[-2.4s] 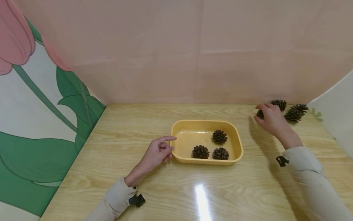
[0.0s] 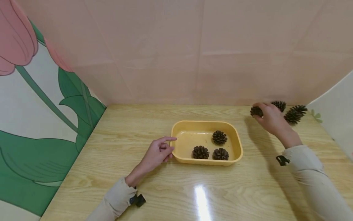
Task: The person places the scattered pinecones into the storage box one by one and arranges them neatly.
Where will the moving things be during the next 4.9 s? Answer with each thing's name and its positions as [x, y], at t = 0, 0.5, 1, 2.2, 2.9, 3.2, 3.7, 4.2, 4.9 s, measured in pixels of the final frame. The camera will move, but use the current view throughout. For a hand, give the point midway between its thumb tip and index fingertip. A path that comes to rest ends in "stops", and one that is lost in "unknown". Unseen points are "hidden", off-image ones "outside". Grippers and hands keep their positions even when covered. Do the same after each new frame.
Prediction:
dark brown pinecone: [256, 112] [252, 109] [246, 109] [228, 114] [214, 122] [210, 127] [207, 132] [205, 134] [205, 136]
right hand: [260, 111] [255, 109] [250, 108] [231, 115] [217, 123] [213, 128] [210, 133] [209, 135] [216, 131]

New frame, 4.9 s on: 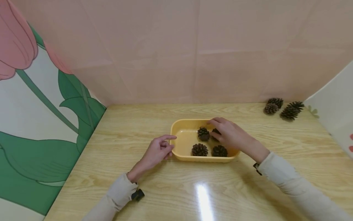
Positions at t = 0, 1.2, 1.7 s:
right hand: [214, 129] [259, 109] [267, 107]

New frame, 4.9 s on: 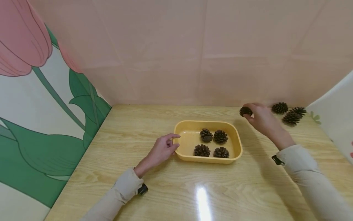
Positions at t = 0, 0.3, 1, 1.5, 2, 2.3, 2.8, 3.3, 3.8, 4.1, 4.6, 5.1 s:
small round brown pinecone: [246, 112] [236, 113] [214, 119] [204, 124] [196, 130] [194, 133] [193, 134] [193, 135] [189, 139] stops
right hand: [250, 111] [240, 112] [219, 119] [208, 124] [200, 131] [198, 133] [197, 136] [197, 136] [200, 134] [204, 130] [213, 124] [224, 120]

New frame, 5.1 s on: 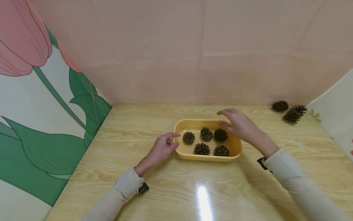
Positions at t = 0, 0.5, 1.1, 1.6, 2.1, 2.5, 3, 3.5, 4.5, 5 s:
dark spiky pinecone: [292, 116] [292, 116] [292, 116] [292, 116] [290, 116] [289, 116] [289, 116] [289, 117] [288, 119] [285, 118]
right hand: [224, 119] [236, 116] [252, 114] [267, 113] [284, 112] [292, 112] [296, 115] [297, 116] [296, 117] [293, 116]

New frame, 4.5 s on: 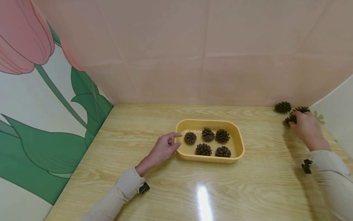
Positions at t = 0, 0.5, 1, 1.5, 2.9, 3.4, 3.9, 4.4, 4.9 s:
dark spiky pinecone: [291, 120] [288, 120] [283, 116] [278, 114] [246, 117] [231, 123] [217, 128] [201, 137] [191, 145]
right hand: [298, 118] [295, 117] [290, 114] [283, 113] [251, 117] [237, 123] [221, 130] [206, 139] [197, 145]

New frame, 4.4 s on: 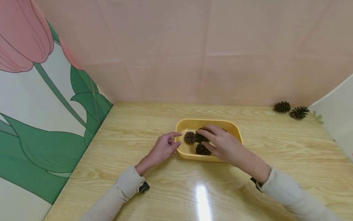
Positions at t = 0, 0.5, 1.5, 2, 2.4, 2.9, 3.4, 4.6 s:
dark spiky pinecone: [201, 137] [191, 144] [189, 148] stops
right hand: [206, 138] [197, 144] [200, 144] [208, 140] [215, 134] [225, 128] [241, 119] [285, 108]

